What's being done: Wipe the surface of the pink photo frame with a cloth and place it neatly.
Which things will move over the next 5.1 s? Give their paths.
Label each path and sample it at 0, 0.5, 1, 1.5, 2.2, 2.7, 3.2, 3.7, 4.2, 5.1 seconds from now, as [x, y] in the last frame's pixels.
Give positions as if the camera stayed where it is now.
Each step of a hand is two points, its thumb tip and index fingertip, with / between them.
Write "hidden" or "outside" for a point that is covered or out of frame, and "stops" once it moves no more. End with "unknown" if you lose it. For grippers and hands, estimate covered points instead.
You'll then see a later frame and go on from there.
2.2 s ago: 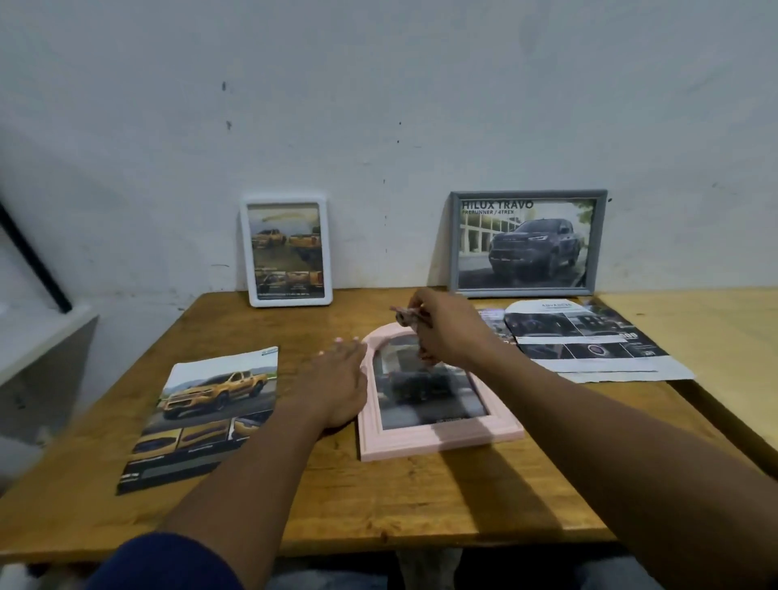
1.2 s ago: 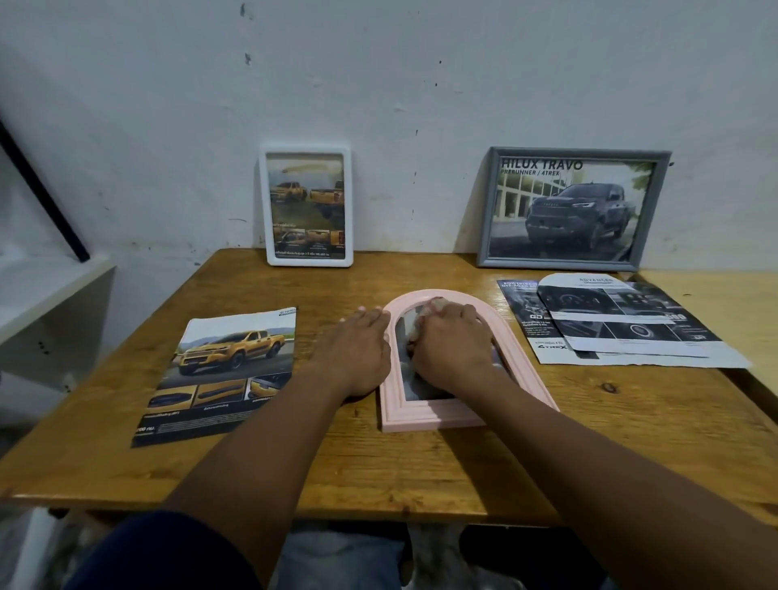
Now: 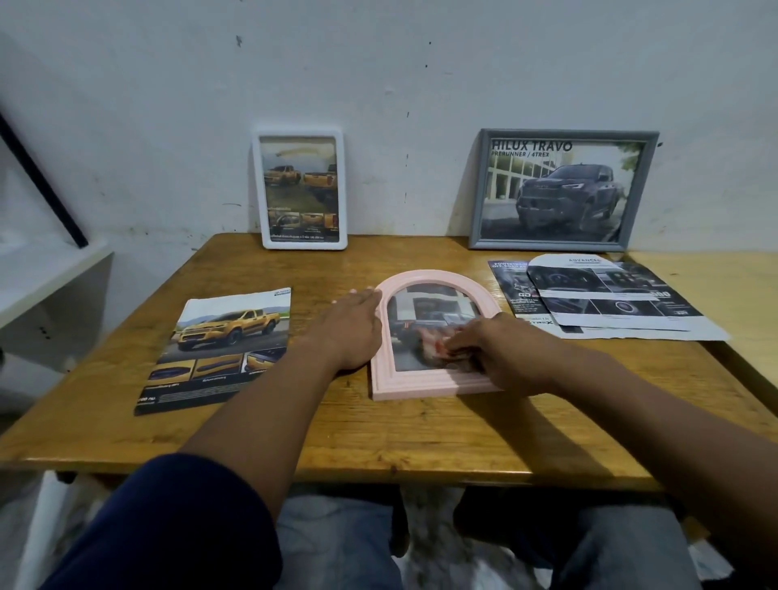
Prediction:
red checkered cloth: [440, 347] [386, 357] [476, 367] [464, 289] [497, 358] [432, 259] [399, 285] [467, 320] [463, 289] [365, 372]
left hand: [379, 314]/[380, 285] [377, 313]/[380, 286] [380, 314]/[381, 286] [439, 316]/[440, 293] [440, 316]/[439, 294] [384, 299]/[373, 294] [372, 297]/[371, 274] [379, 307]/[376, 297] [362, 298]/[371, 310] [391, 282]/[386, 297]
right hand: [477, 363]/[438, 346] [399, 365]/[389, 351] [499, 370]/[465, 342] [480, 282]/[469, 279] [524, 371]/[519, 362] [446, 260]/[438, 252] [416, 289]/[400, 269] [487, 329]/[486, 314] [477, 295]/[480, 298] [383, 376]/[365, 364]

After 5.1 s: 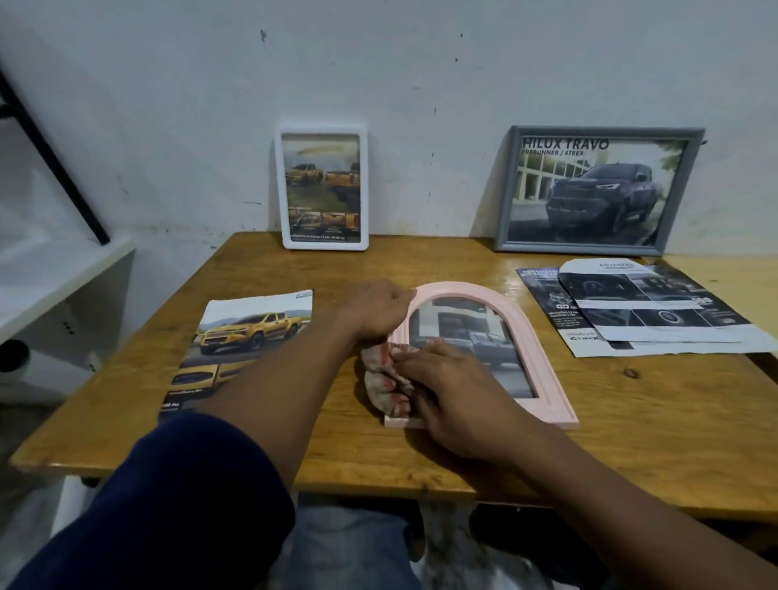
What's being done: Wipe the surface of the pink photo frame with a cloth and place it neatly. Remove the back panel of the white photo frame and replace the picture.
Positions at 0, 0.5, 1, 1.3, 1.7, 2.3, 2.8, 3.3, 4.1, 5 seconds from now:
pink arched photo frame: [472, 350] [472, 350] [472, 350] [472, 350] [472, 350] [465, 324] [444, 189] [440, 181] [443, 173] [443, 173]
red checkered cloth: [389, 378] [503, 411] [627, 386] [624, 389] [640, 389] stops
left hand: [416, 285]/[410, 301] [428, 313]/[416, 285] [427, 315]/[416, 285] [425, 314]/[414, 285] [415, 312]/[383, 312] [416, 300]/[393, 285] [395, 183]/[376, 157] [397, 186]/[382, 156] [362, 217]/[344, 171] [295, 215]/[287, 216]
right hand: [411, 387]/[391, 373] [531, 437]/[498, 402] [635, 398]/[610, 359] [618, 404]/[610, 356] [553, 322]/[559, 302] [510, 312]/[534, 314] [488, 199]/[500, 184] [479, 191]/[491, 180] [416, 169]/[421, 164] [357, 206]/[359, 205]

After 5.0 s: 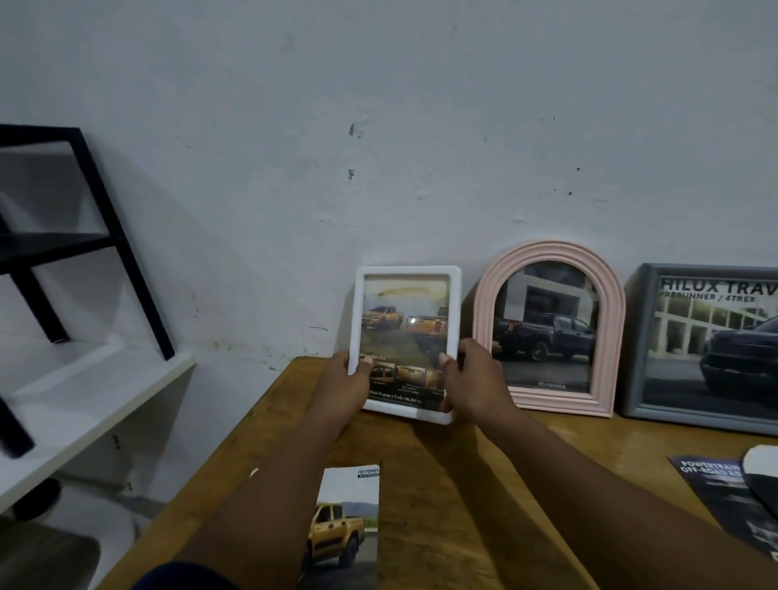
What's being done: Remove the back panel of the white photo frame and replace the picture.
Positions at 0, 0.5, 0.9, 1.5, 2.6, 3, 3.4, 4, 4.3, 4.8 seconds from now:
white photo frame: [405, 343] [555, 395] outside outside outside outside outside outside outside outside
"Double Cab" truck picture: [405, 343] [561, 400] outside hidden hidden hidden hidden hidden hidden hidden
left hand: [365, 357]/[356, 353] [494, 401]/[485, 433] [679, 542]/outside [516, 499]/[515, 538] [515, 563]/[507, 542] [510, 558]/[505, 539] [506, 556]/[503, 537] [504, 561]/[505, 548] [512, 558]/[507, 548] [522, 567]/[507, 517]
right hand: [441, 355]/[444, 352] [618, 399]/[621, 408] outside [591, 546]/[599, 547] outside outside/[547, 588] outside outside outside outside

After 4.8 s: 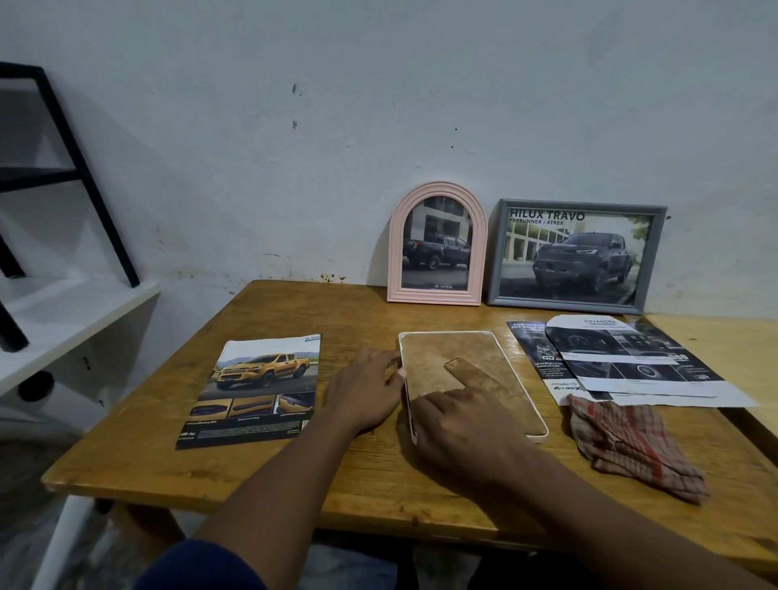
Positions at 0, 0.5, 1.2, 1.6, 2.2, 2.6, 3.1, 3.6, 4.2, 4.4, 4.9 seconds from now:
white photo frame: [468, 384] [467, 381] [470, 384] [453, 384] [419, 375] stops
brown back panel with stand: [469, 383] [468, 376] [470, 366] [489, 311] [464, 302] [462, 337] [462, 341] [452, 310] [533, 350] [543, 369] [532, 371]
left hand: [404, 367]/[401, 351] [403, 369]/[400, 352] [413, 373]/[406, 349] [402, 373]/[393, 346] [459, 244]/[466, 304] [443, 297]/[440, 297] [452, 287]/[447, 294] [428, 268]/[426, 274] [502, 344]/[489, 330] [512, 378]/[495, 358] [482, 363]/[476, 336]
right hand: [413, 419]/[428, 421] [424, 425]/[424, 411] [431, 392]/[430, 377] [509, 280]/[499, 285] [478, 304]/[469, 299] [510, 315]/[525, 310] [481, 334]/[479, 351] [477, 320]/[476, 336] [565, 349]/[577, 347] [577, 367]/[589, 357] [546, 367]/[575, 343]

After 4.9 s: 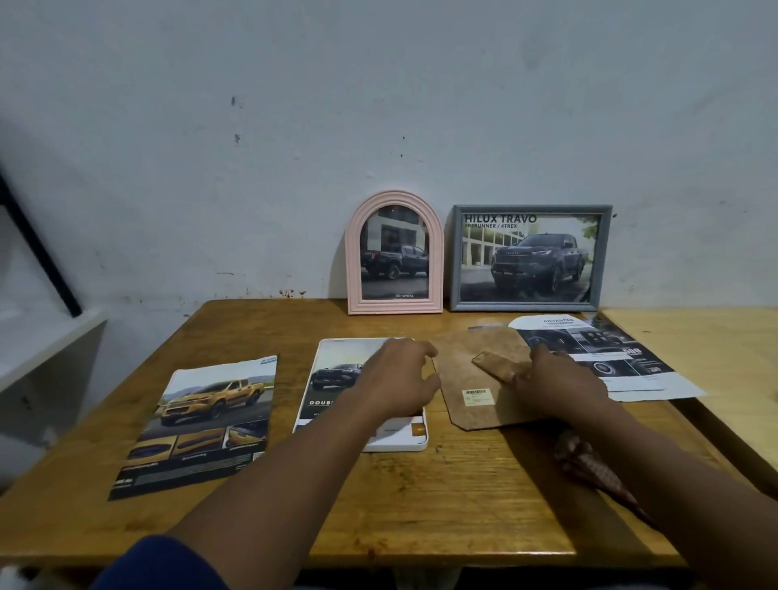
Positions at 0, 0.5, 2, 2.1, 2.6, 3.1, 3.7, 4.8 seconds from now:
"Double Cab" truck picture: [353, 389] [353, 392] [388, 333] [410, 332] [587, 327] [578, 361] [594, 358] [594, 358]
yellow pickup truck picture: [203, 421] [203, 421] [203, 421] [203, 421] [203, 421] [203, 421] [203, 421] [227, 414]
left hand: [441, 375]/[435, 347] [346, 384]/[325, 369] [338, 326]/[325, 309] [356, 317]/[343, 301] [535, 304]/[540, 304] [566, 369]/[546, 359] [413, 342]/[399, 322] [199, 402]/[172, 387]
right hand: [504, 373]/[532, 346] [393, 385]/[415, 369] [432, 304]/[433, 284] [453, 303]/[455, 285] [627, 315]/[618, 299] [593, 366]/[586, 355] [433, 340]/[432, 327] [242, 406]/[252, 397]

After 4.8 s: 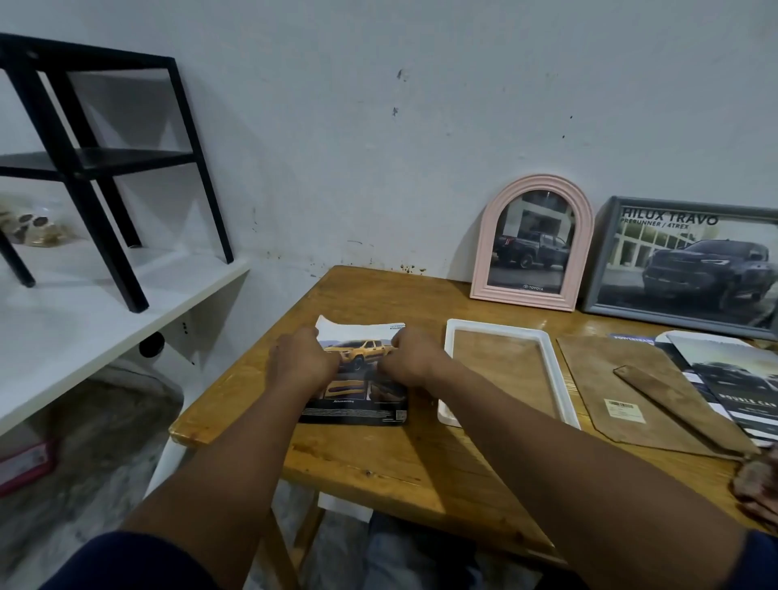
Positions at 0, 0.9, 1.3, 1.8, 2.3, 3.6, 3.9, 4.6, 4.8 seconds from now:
brown back panel with stand: [644, 394] [644, 394] [644, 394] [644, 394] [644, 394] [644, 391] [666, 332] [523, 373] [517, 375]
yellow pickup truck picture: [356, 371] [447, 286] [500, 352] [499, 375] [500, 378] [513, 378] [513, 378] [513, 378] hidden
left hand: [340, 355]/[316, 337] [393, 254]/[388, 240] [465, 327]/[461, 302] [468, 362]/[462, 348] [484, 373]/[476, 356] [491, 354]/[476, 340] [491, 353]/[476, 340] [467, 359]/[467, 344] [461, 363]/[462, 341]
right hand: [380, 367]/[387, 360] [501, 287]/[505, 265] [555, 360]/[556, 340] [542, 387]/[546, 369] [522, 383]/[529, 358] [633, 388]/[673, 379] [658, 334]/[707, 329] [517, 363]/[550, 349] [514, 366]/[548, 352]

